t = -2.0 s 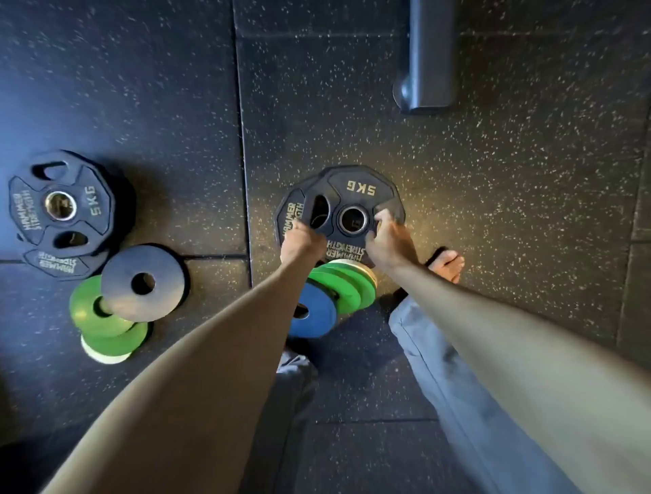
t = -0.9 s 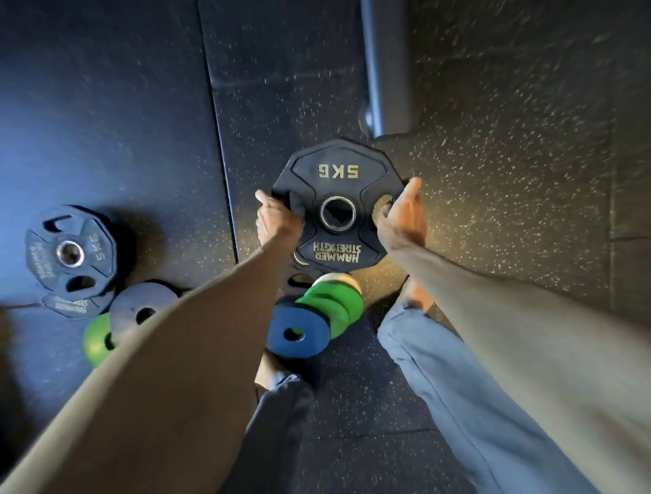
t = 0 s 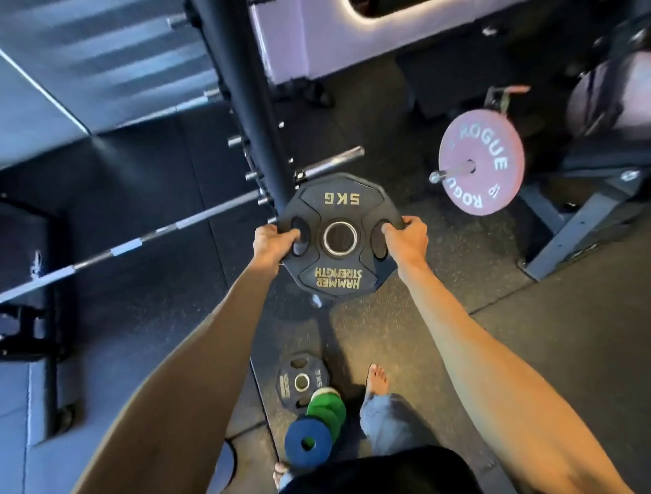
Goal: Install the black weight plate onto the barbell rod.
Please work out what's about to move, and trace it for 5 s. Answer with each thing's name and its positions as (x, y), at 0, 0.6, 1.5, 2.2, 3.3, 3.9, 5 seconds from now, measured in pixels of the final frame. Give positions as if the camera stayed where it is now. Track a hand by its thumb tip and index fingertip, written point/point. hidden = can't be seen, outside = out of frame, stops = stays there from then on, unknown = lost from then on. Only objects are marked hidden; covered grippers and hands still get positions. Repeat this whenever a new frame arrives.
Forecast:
black 5 kg weight plate: (340, 237) (403, 64) outside outside outside outside outside
left hand: (300, 236)/(290, 236) (354, 51)/(345, 58) outside outside outside outside outside
right hand: (383, 225)/(394, 222) (471, 27)/(476, 36) outside outside outside outside outside

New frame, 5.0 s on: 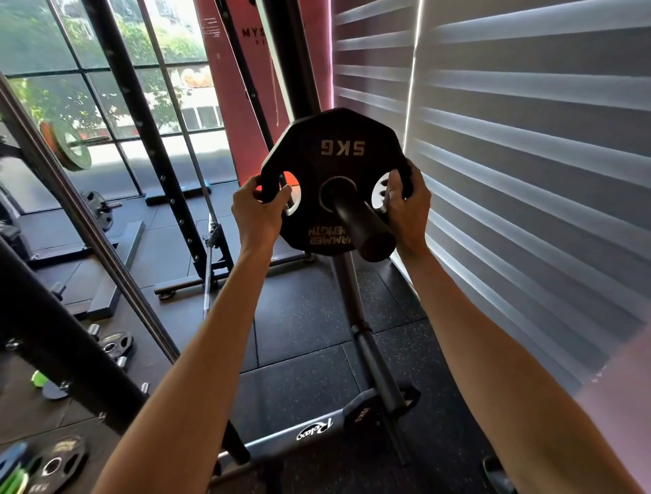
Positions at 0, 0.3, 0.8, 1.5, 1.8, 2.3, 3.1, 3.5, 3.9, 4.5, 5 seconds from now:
left hand: (289, 187)/(277, 179) (288, 182)/(276, 174) (282, 268)/(276, 270) outside outside outside outside outside outside (25, 469)/(28, 476) (36, 487)/outside
right hand: (390, 170)/(394, 163) (382, 165)/(390, 152) (381, 251)/(375, 263) outside outside outside outside outside outside (49, 453)/(58, 452) (73, 460)/(95, 449)

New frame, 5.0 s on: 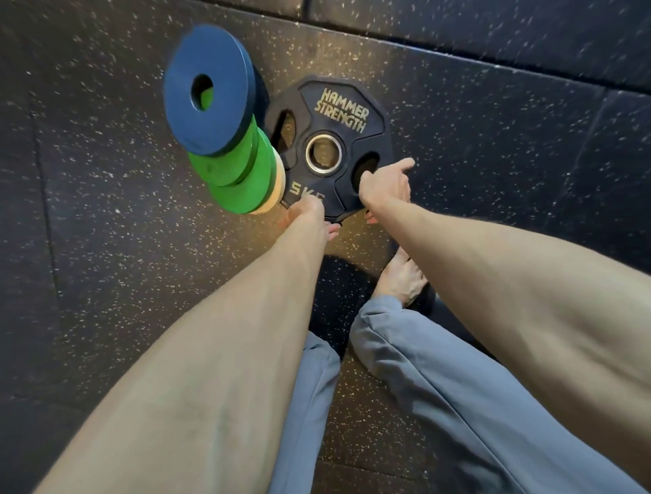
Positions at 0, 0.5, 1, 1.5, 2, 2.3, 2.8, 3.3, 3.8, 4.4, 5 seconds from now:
black 5 kg weight plate: (324, 153) (322, 148) (319, 135) (394, 221) (391, 288) (423, 437) hidden hidden hidden hidden hidden
left hand: (306, 200)/(303, 213) (306, 194)/(316, 202) (313, 182)/(329, 190) (359, 240)/(344, 248) (335, 311)/(278, 293) unknown
right hand: (372, 174)/(412, 164) (375, 168)/(397, 157) (357, 139)/(396, 114) (417, 220)/(471, 244) (504, 251)/(481, 273) unknown

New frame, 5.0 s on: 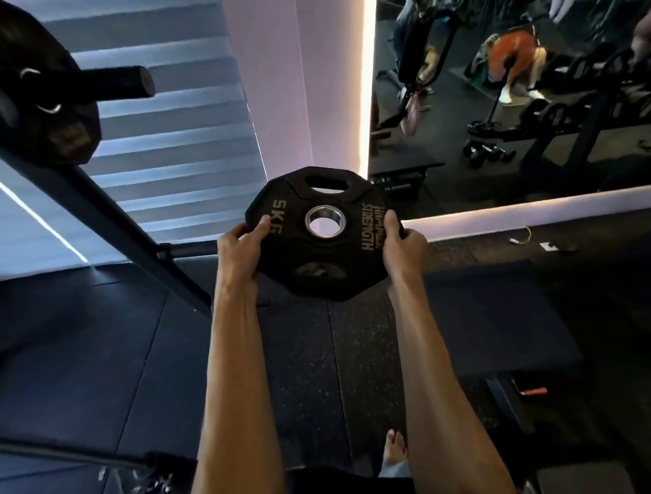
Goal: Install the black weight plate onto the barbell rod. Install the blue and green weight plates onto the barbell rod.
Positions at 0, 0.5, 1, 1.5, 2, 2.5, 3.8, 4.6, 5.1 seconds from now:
black 5 kg weight plate: (325, 226) (290, 126) (215, 93) (158, 82) (128, 94) (76, 98) (57, 135) hidden hidden
left hand: (272, 215)/(273, 221) (243, 101)/(244, 113) (170, 56)/(164, 59) (135, 41)/(119, 33) (114, 62)/(87, 50) (60, 74)/(13, 67) (166, 365)/(172, 355) outside outside
right hand: (390, 211)/(383, 231) (342, 116)/(333, 138) (267, 84)/(256, 105) (207, 67)/(196, 87) (179, 74)/(167, 87) (137, 82)/(124, 93) (151, 305)/(166, 320) outside outside

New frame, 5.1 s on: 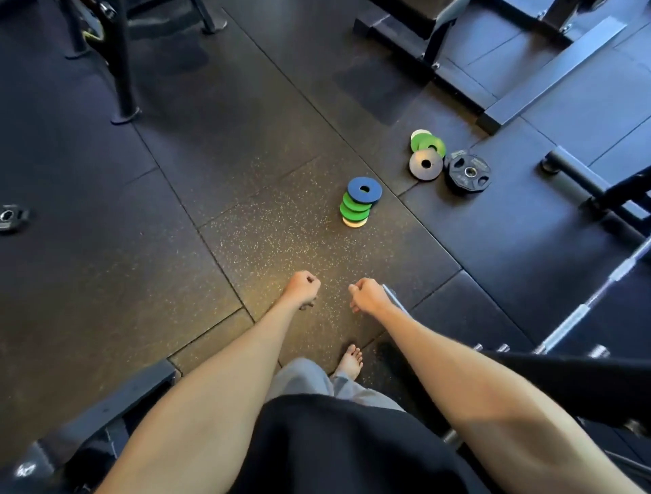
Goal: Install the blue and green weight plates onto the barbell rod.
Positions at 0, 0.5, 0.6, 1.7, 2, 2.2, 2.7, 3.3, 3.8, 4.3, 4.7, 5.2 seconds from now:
blue weight plate: (364, 189) (364, 189) (364, 189) (364, 189) (364, 189) (366, 190) (367, 185) (368, 171) (374, 165) (423, 127) (447, 105) (437, 132)
green weight plate: (357, 204) (357, 204) (357, 204) (357, 204) (357, 204) (357, 204) (358, 203) (358, 197) (368, 182) (405, 136) (425, 118) (392, 159)
left hand: (314, 282)/(318, 286) (327, 191)/(330, 194) (333, 177)/(335, 180) (363, 180)/(364, 180) (360, 196)/(366, 187) (355, 202)/(366, 190) (359, 192)/(365, 187) (372, 159)/(375, 164) (371, 161)/(379, 161) (416, 117)/(428, 121) (447, 91)/(460, 100) (450, 123)/(461, 132)
right hand: (350, 287)/(351, 297) (355, 205)/(355, 216) (358, 194)/(355, 205) (360, 198)/(356, 204) (355, 203)/(356, 207) (349, 204)/(354, 205) (346, 209)/(352, 205) (346, 198)/(353, 199) (360, 171)/(369, 181) (409, 132)/(413, 135) (428, 109)/(430, 113) (411, 142)/(408, 157)

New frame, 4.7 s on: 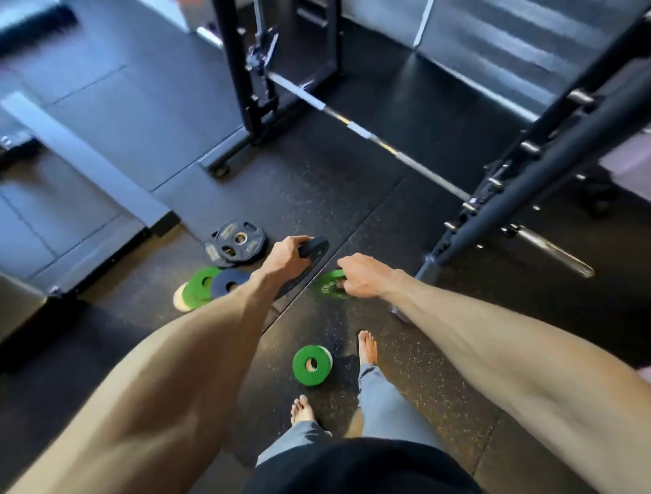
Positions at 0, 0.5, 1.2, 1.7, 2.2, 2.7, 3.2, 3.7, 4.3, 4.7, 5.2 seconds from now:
blue weight plate: (305, 260) (417, 268) outside outside outside outside outside outside outside outside outside
green weight plate: (339, 284) (455, 318) (645, 375) outside outside outside outside outside outside outside outside
left hand: (308, 260)/(315, 243) (426, 251)/(426, 237) outside outside outside outside outside outside outside outside outside
right hand: (346, 282)/(346, 278) (449, 295)/(461, 297) outside outside outside outside outside outside outside outside outside

